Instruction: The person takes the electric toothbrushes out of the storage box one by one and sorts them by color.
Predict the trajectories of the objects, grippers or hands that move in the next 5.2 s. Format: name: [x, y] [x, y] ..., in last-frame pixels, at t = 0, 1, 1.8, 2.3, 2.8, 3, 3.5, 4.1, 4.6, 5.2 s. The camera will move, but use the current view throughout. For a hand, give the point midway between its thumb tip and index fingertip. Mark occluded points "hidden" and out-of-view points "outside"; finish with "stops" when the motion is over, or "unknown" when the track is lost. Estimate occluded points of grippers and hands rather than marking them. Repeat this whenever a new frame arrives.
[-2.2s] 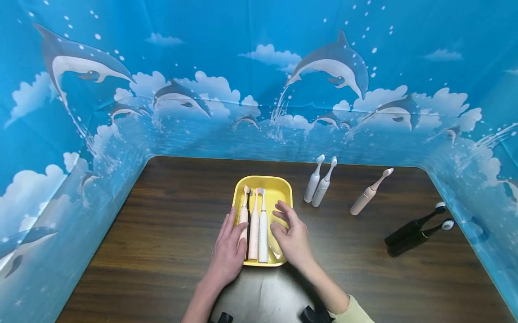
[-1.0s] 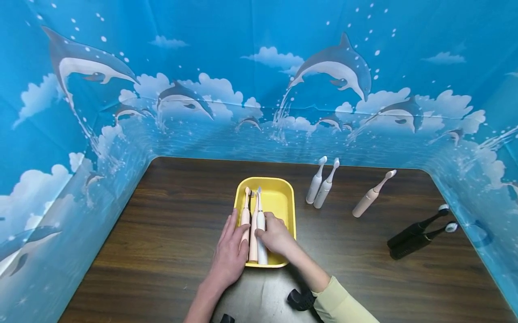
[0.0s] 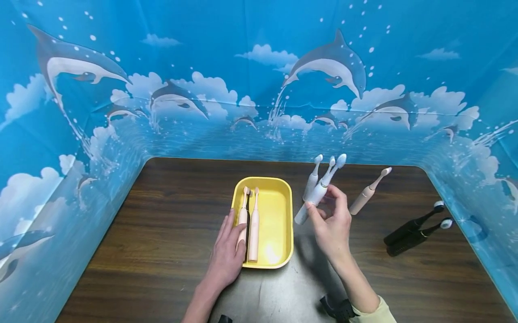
pink electric toothbrush with lilac bristles: [254, 225] [254, 225] [254, 225] [254, 225] [254, 225] [254, 225] [254, 225] [250, 224] [251, 220] [299, 199]
right hand: [310, 196] [320, 195] [317, 194] [320, 191] [283, 202] [263, 210] [250, 219] [242, 230] [243, 224] [288, 206]

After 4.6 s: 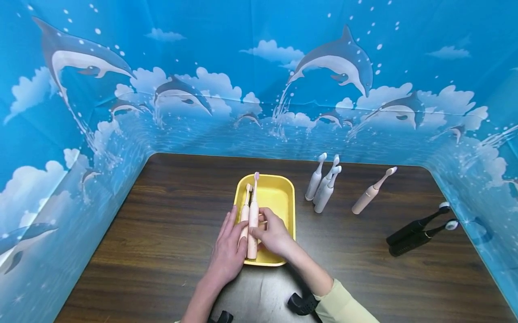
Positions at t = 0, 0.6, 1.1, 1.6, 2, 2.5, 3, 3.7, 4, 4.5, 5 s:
pink electric toothbrush with lilac bristles: [254, 217] [302, 197] [345, 203] [371, 204] [378, 205] [381, 202] stops
right hand: [246, 221] [291, 204] [333, 211] [360, 209] [368, 210] [372, 207] [370, 205] [375, 203] [370, 202] [293, 211] [247, 219]

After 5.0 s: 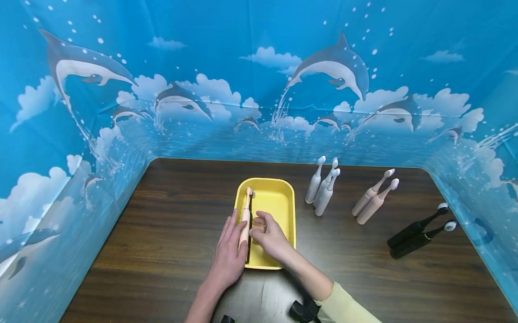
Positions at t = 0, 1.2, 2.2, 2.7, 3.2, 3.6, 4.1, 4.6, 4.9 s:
pink electric toothbrush: [245, 221] [244, 222] [310, 200] [371, 203] [372, 208] [369, 208] [369, 207] [371, 205] [368, 202]
right hand: [247, 222] [235, 227] [296, 209] [356, 209] [361, 211] stops

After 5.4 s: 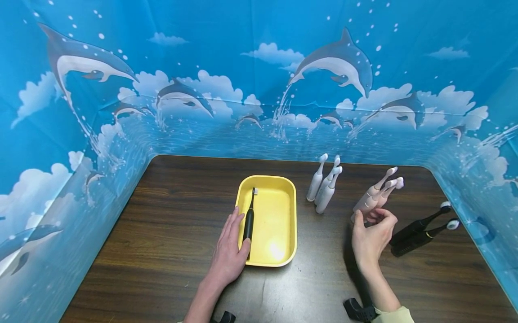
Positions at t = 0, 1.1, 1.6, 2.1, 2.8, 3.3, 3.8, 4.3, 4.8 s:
black electric toothbrush: [248, 223] [248, 223] [248, 223] [248, 224] [243, 217] [252, 206] [292, 196] [343, 218] [386, 236]
right hand: [364, 212] [266, 212] [252, 214] [243, 226] [236, 235] [245, 219] [277, 212] [324, 229] [368, 242]

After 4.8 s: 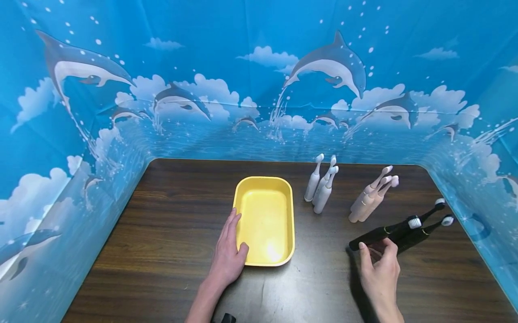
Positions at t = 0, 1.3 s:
black electric toothbrush: [383, 234] [415, 246]
right hand: [366, 241] [402, 253]

